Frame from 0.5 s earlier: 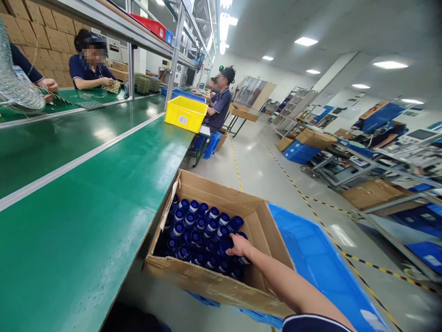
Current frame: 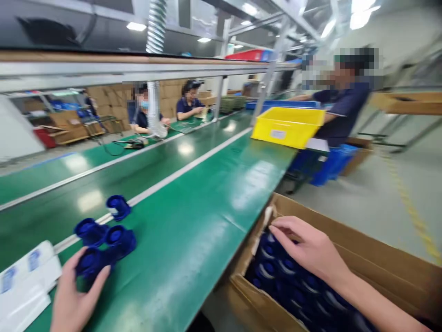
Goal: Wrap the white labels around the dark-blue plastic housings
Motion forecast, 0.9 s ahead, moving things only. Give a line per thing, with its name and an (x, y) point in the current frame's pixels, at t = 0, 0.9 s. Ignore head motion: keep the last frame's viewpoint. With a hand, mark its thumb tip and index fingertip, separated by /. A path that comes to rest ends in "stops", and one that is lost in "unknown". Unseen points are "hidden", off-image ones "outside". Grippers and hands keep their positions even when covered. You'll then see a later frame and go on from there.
right hand: (271, 230)/(269, 229) (109, 252)/(121, 245)

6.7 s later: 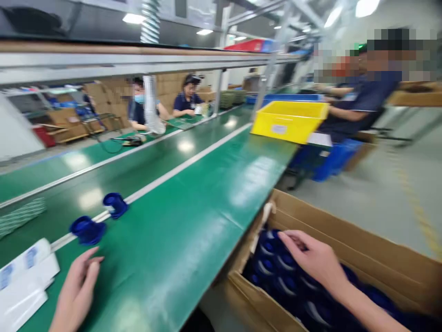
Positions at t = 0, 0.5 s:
labeled dark-blue housing: (115, 205) (106, 209)
left hand: (97, 262)/(97, 251) (74, 266)/(66, 255)
right hand: (277, 235)/(275, 237) (105, 221)/(104, 200)

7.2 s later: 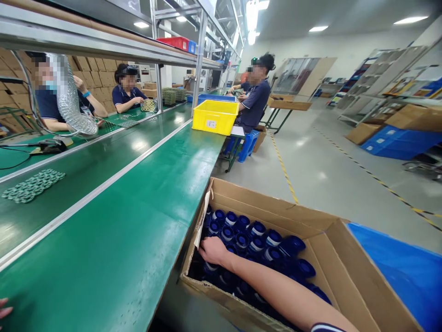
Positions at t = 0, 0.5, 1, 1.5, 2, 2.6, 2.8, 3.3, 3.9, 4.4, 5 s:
right hand: (200, 252)/(201, 245) (200, 248)/(201, 242) (206, 214)/(206, 219) outside outside unknown

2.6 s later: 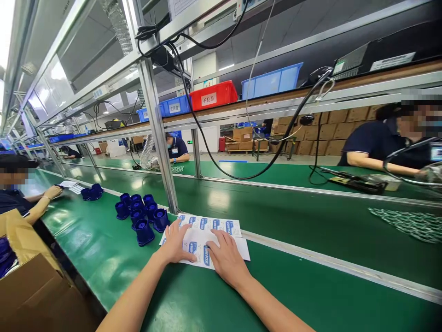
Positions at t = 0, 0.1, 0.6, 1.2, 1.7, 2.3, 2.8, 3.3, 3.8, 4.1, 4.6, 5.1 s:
dark-blue plastic housing: (160, 219) (160, 219) (160, 219) (160, 219) (160, 220) (172, 219) outside (272, 322) (272, 322) outside (315, 328) (287, 316)
white and blue adhesive label: (208, 255) (209, 259) (254, 257) (316, 254) (261, 239) (260, 240) (430, 311) (407, 306) (396, 300) (415, 285) (404, 292) (333, 267)
white sheet of labels: (199, 251) (201, 252) (206, 262) (212, 277) (212, 277) (212, 277) (212, 277) (203, 245) (206, 243) (198, 242) stops
left hand: (196, 264)/(191, 227) (196, 265)/(191, 224) (190, 245)/(185, 217) (159, 223)/(158, 215) (158, 221)/(160, 218) (173, 225)/(172, 230) outside/(262, 314) (192, 259)/(202, 225) (208, 277)/(213, 227) outside outside/(293, 313) outside/(281, 284)

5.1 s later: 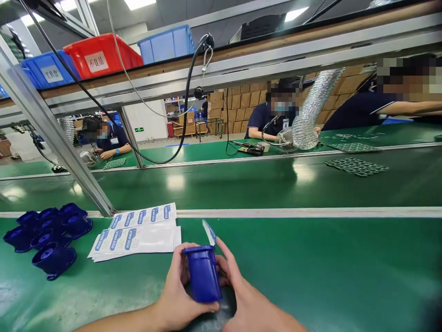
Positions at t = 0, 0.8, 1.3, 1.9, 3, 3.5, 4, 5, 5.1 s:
dark-blue plastic housing: (203, 274) (209, 274) (204, 274) (193, 260) (200, 277) stops
white and blue adhesive label: (209, 232) (214, 233) (233, 222) (223, 233) (223, 277) (222, 280) (218, 282) stops
left hand: (221, 316)/(197, 250) (218, 300)/(205, 256) (218, 307)/(197, 249) (203, 277)/(187, 237) (204, 294)/(202, 246) (207, 293)/(203, 246) stops
right hand: outside/(217, 237) (205, 296)/(218, 236) (232, 250)/(239, 226) (229, 261)/(229, 244) (228, 267)/(233, 276) (226, 270)/(233, 279) (221, 274)/(229, 284) stops

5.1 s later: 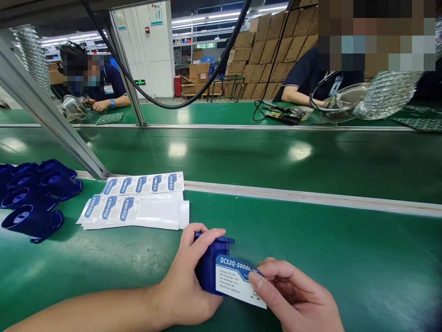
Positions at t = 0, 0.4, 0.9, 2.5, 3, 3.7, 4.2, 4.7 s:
dark-blue plastic housing: (214, 264) (213, 263) (212, 264) (213, 265) (212, 264) (226, 274) (226, 273) (213, 238)
white and blue adhesive label: (240, 280) (239, 281) (238, 281) hidden (235, 275) (247, 294) (242, 285) (224, 232)
left hand: (222, 285)/(226, 234) (221, 285)/(226, 233) (221, 285)/(226, 233) (221, 288)/(226, 234) (222, 285)/(224, 234) (224, 279)/(237, 255) (221, 282)/(238, 256) (233, 267)/(195, 209)

